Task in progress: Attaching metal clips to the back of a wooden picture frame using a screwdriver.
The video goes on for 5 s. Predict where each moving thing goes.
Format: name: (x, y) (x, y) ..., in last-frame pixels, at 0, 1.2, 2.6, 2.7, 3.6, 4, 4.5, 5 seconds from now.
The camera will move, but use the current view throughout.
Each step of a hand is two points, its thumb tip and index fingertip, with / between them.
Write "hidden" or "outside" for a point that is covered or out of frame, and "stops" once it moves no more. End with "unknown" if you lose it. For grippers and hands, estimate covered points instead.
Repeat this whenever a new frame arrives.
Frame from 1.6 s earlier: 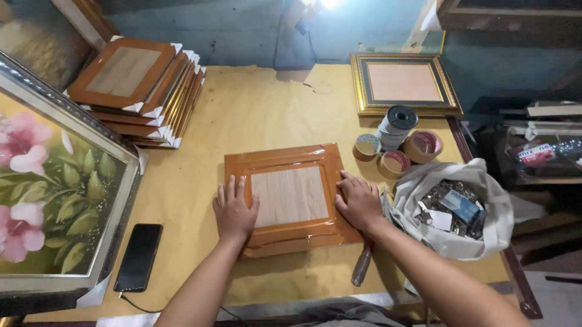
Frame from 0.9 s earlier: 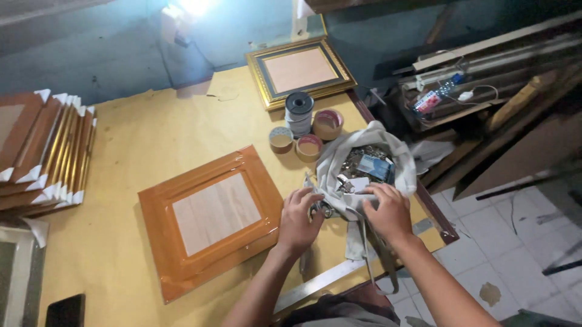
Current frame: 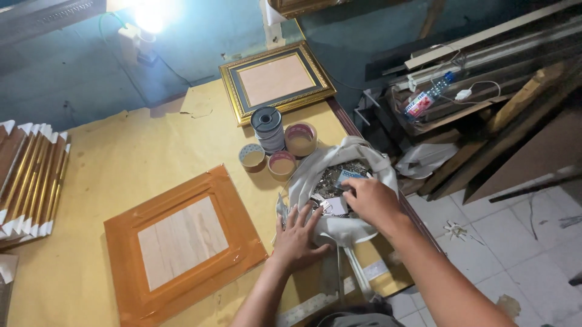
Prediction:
left hand: (329, 249)/(319, 208) (317, 191)/(313, 172) (315, 191)/(309, 165) (315, 191)/(309, 165) (314, 190)/(309, 165) (313, 191)/(315, 185) (305, 190)/(302, 166) (302, 190)/(300, 166)
right hand: (349, 194)/(346, 185) (341, 188)/(337, 186) (337, 172)/(332, 169) (338, 172)/(328, 170) (333, 183)/(336, 183) (338, 175)/(338, 173) (333, 173)/(329, 175) (321, 178)/(317, 175)

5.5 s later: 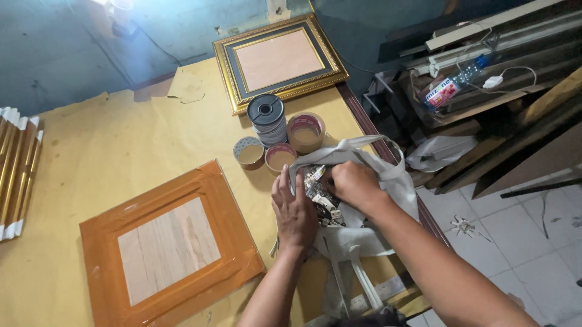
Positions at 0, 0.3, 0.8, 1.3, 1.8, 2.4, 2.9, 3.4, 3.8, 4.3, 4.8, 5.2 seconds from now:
left hand: (305, 200)/(302, 171) (309, 201)/(316, 196) (310, 194)/(303, 175) (304, 189)/(300, 176) (296, 189)/(293, 169) (301, 193)/(293, 168) (297, 196)/(293, 167) (296, 196)/(298, 166) (299, 197)/(301, 176) (296, 197)/(310, 187) (298, 197)/(305, 189) (297, 198)/(304, 188)
right hand: (325, 186)/(333, 186) (320, 187)/(338, 187) (334, 169)/(332, 179) (336, 162)/(334, 171) (324, 187)/(323, 171) (338, 183)/(332, 185) (324, 179)/(313, 175) (329, 173)/(317, 164) (336, 180)/(326, 181) (336, 180)/(332, 180) (319, 181)/(324, 182) (321, 177)/(325, 182)

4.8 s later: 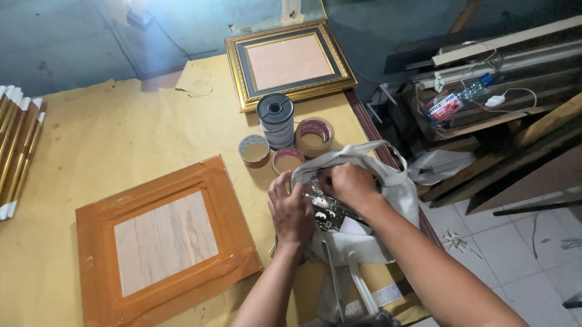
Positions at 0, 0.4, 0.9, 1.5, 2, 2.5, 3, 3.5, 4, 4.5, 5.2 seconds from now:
white cloth bag of hardware: (352, 203) (352, 203) (353, 203) (351, 204) (350, 202) (351, 203) (352, 205) (356, 204) (355, 202) (367, 197) (373, 200)
small metal clips: hidden hidden (350, 183) hidden hidden hidden hidden (351, 186) (355, 200) (344, 224) (212, 255)
left hand: (301, 200)/(309, 191) (301, 200)/(309, 191) (303, 201)/(310, 191) (308, 200)/(308, 180) (313, 197)/(309, 179) (314, 195)/(308, 180) (313, 194)/(308, 180) (314, 194)/(309, 181) (315, 195)/(310, 179) (307, 217)/(301, 188) (215, 263)/(204, 237)
right hand: (323, 185)/(328, 187) (326, 181)/(329, 186) (373, 167)/(340, 154) (369, 162)/(353, 162) (348, 167)/(345, 165) (347, 182)/(341, 175) (349, 161)/(345, 164) (368, 172)/(341, 158) (359, 190)/(343, 165) (355, 199)/(328, 177) (216, 242)/(195, 240)

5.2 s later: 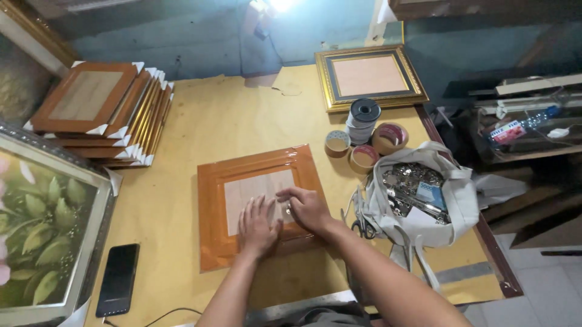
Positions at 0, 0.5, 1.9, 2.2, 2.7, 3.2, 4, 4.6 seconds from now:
left hand: (280, 223)/(273, 201) (277, 222)/(270, 200) (279, 211)/(279, 209) stops
right hand: (294, 201)/(277, 197) (287, 210)/(277, 203) (283, 206)/(280, 200) (283, 207)/(279, 199) (288, 202)/(282, 197) (281, 210)/(278, 201) (280, 206)/(284, 206) (280, 205)/(283, 208)

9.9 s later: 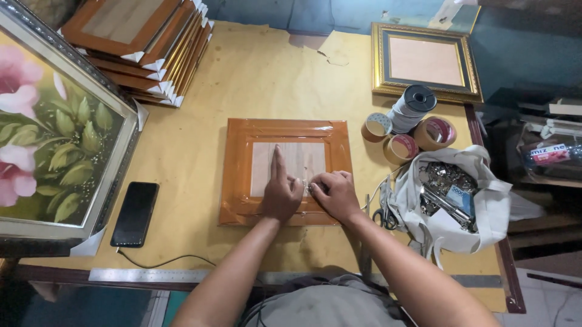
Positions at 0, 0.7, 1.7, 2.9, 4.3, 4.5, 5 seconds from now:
left hand: (297, 186)/(280, 149) (297, 181)/(301, 179) (300, 185)/(302, 180) (301, 186)/(299, 185) (308, 185)/(309, 182) stops

